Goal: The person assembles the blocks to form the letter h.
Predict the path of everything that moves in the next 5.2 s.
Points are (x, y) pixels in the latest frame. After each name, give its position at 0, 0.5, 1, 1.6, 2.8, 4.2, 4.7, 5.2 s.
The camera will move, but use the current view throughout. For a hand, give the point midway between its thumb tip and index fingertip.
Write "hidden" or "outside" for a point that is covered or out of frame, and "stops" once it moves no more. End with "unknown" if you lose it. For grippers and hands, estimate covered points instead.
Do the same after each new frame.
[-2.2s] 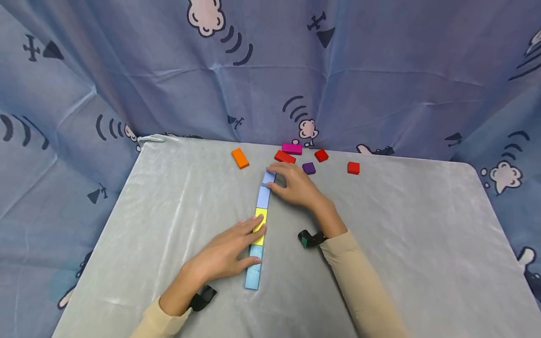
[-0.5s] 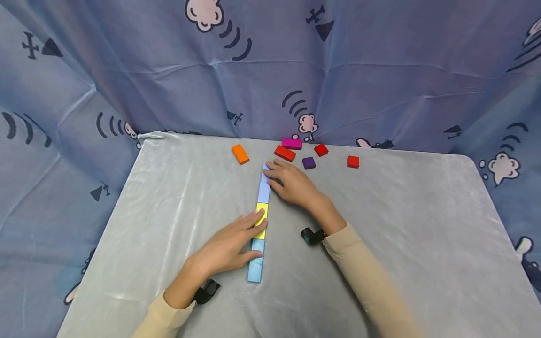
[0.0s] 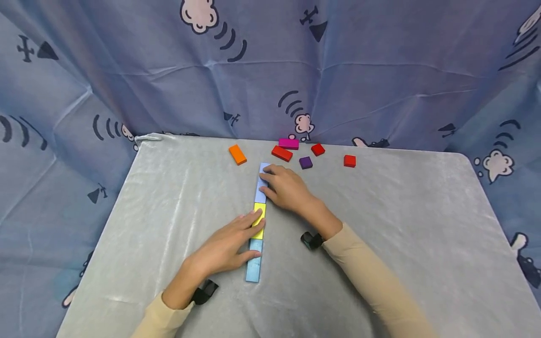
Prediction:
orange rectangular block: (238, 154) (238, 154) (238, 154) (238, 154) (236, 157) (240, 166) (244, 169) (258, 180)
right hand: (269, 182) (270, 180) (265, 174) (250, 165) (242, 160) (245, 170) (249, 170) (263, 182)

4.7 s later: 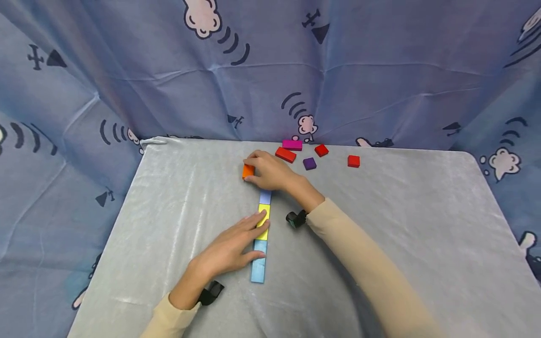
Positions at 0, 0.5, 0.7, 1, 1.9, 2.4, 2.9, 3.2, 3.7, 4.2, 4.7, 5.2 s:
orange rectangular block: (249, 171) (262, 182) (268, 187) (277, 195) (294, 235) (303, 254) (310, 265) (312, 268) (315, 271) stops
right hand: (253, 171) (267, 183) (273, 187) (281, 197) (299, 238) (307, 258) (314, 268) (316, 270) (320, 272) stops

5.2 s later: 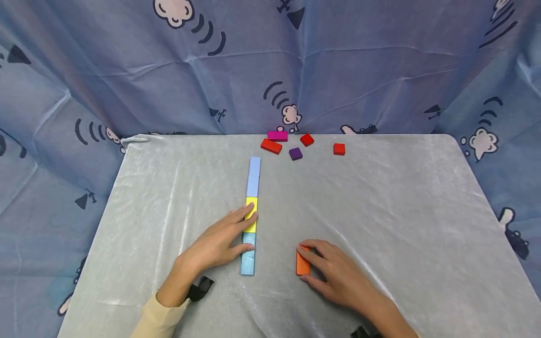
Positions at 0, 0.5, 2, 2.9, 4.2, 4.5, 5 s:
right hand: (308, 262) (307, 261) (312, 219) (298, 193) (284, 163) (283, 160) (280, 157)

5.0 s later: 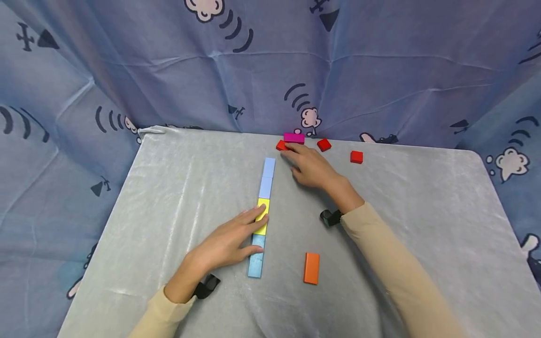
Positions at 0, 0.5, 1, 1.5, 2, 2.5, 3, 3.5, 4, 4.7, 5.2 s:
long red rectangular block: (286, 147) (284, 148) (284, 153) (283, 158) (286, 164) (290, 170) (295, 190) (306, 211) (311, 221) (316, 232) (316, 237)
right hand: (296, 160) (288, 155) (288, 156) (289, 159) (292, 165) (297, 171) (301, 191) (312, 213) (317, 222) (320, 236) (322, 241)

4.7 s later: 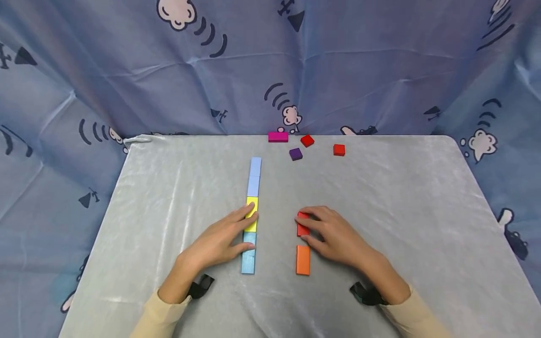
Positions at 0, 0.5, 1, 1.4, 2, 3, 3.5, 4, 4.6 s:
right hand: (307, 228) (309, 232) (310, 237) (309, 244) (309, 253) (311, 250) (317, 233) (317, 223) (313, 207)

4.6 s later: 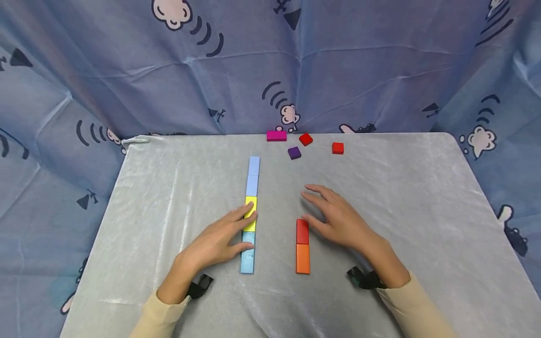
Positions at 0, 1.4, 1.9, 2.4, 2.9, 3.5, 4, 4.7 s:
small purple block: (294, 153) (294, 153) (294, 153) (294, 153) (293, 154) (293, 157) (292, 162) (293, 174)
right hand: (311, 206) (303, 178) (302, 170) (298, 163) (295, 160) (297, 160) (300, 162) (300, 173)

